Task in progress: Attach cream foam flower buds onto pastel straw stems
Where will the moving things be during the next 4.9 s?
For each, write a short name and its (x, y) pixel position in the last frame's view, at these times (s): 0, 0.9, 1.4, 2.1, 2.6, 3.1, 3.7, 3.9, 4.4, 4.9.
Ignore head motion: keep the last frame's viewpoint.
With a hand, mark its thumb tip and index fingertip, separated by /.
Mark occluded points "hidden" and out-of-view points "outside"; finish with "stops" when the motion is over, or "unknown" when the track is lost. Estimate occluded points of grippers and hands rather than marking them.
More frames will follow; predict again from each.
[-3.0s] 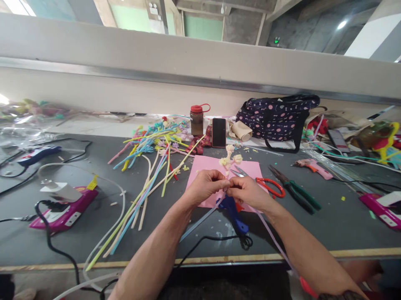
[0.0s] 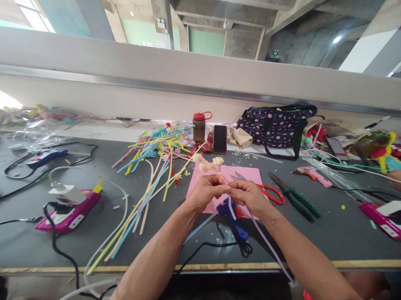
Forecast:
pink pipe-cleaner flower stem with cream buds: (221, 178) (233, 179) (230, 191) (224, 186) (218, 182) (214, 194) (218, 195) (216, 196) (216, 206) (222, 190)
left hand: (231, 188)/(227, 189) (231, 187)/(237, 180) (234, 191)/(234, 190) (229, 183)/(226, 185) (219, 177)/(217, 181) (220, 189)/(216, 194) (227, 197)/(224, 192) (224, 191)/(223, 197) (225, 195)/(228, 206) (225, 192)/(225, 194)
right hand: (229, 192)/(229, 194) (235, 189)/(236, 192) (236, 190)/(237, 194) (231, 188)/(231, 184) (223, 180)/(223, 183) (224, 190)/(220, 186) (228, 191)/(224, 192) (226, 191)/(224, 192) (228, 195)/(226, 195) (226, 189)/(226, 190)

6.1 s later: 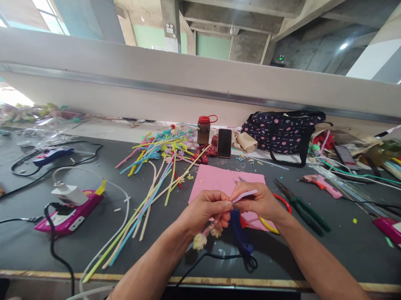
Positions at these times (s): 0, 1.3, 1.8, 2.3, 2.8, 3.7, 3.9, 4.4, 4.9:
pink pipe-cleaner flower stem with cream buds: (221, 213) (228, 213) (222, 222) (226, 216) (227, 212) (225, 214) (224, 217) (232, 209) (224, 221)
left hand: (233, 205)/(230, 211) (236, 213)/(236, 215) (235, 206)/(234, 213) (239, 218)/(234, 210) (237, 208)/(235, 213) (237, 208)/(233, 214) (237, 210)/(236, 218) (236, 208)/(235, 208) (237, 209)/(236, 218)

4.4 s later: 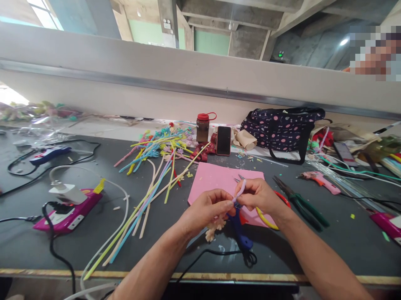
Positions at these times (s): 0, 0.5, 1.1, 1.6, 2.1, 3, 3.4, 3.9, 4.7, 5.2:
pink pipe-cleaner flower stem with cream buds: (231, 206) (223, 218) (226, 218) (225, 220) (229, 220) (226, 221) (227, 216) (226, 217) (220, 222) (224, 214)
left hand: (235, 205)/(234, 205) (236, 206)/(235, 214) (240, 217)/(233, 210) (236, 206)/(236, 216) (235, 206)/(238, 214) (235, 205)/(240, 215) (237, 210)/(234, 218) (238, 213)/(236, 213) (234, 211)/(234, 218) (237, 213)/(231, 209)
right hand: (238, 200)/(236, 199) (236, 204)/(236, 203) (237, 205)/(236, 205) (237, 206)/(236, 204) (236, 204)/(236, 204) (237, 203)/(240, 204) (238, 200)/(240, 202) (235, 201)/(239, 203) (238, 212)/(234, 208) (236, 204)/(234, 204)

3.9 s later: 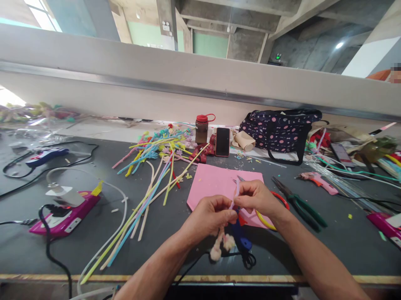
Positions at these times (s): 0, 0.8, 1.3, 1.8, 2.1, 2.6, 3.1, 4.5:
pink pipe-cleaner flower stem with cream buds: (226, 218) (220, 223) (224, 216) (222, 227) (228, 219) (226, 221) (226, 214) (225, 223)
left hand: (238, 214)/(235, 214) (233, 212)/(233, 219) (236, 214)/(230, 210) (236, 216)/(238, 226) (238, 223)/(237, 221) (236, 216)/(236, 224) (235, 213)/(230, 212) (236, 213)/(238, 223)
right hand: (234, 202)/(238, 204) (237, 214)/(233, 209) (235, 205)/(233, 205) (237, 216)/(235, 213) (236, 210)/(235, 212) (237, 212)/(236, 213) (234, 207)/(235, 209) (238, 212)/(236, 210)

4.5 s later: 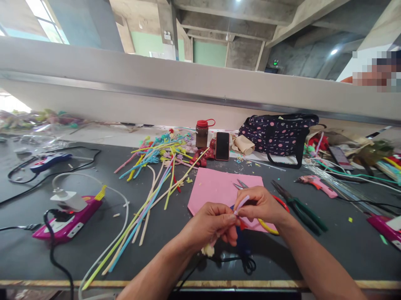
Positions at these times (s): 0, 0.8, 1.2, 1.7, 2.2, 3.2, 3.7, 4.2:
pink pipe-cleaner flower stem with cream buds: (226, 227) (224, 233) (222, 231) (224, 241) (233, 222) (239, 193) (219, 194) (218, 194)
left hand: (236, 216)/(238, 226) (237, 221)/(235, 229) (237, 216)/(231, 220) (237, 228)/(239, 240) (242, 203)/(245, 213) (220, 190)/(221, 185) (224, 194)/(231, 201) (226, 205)/(230, 196)
right hand: (238, 215)/(236, 214) (237, 219)/(238, 221) (236, 216)/(235, 216) (239, 227)/(236, 226) (247, 202)/(248, 205) (257, 181)/(257, 184) (232, 223)/(225, 220) (231, 223)/(224, 219)

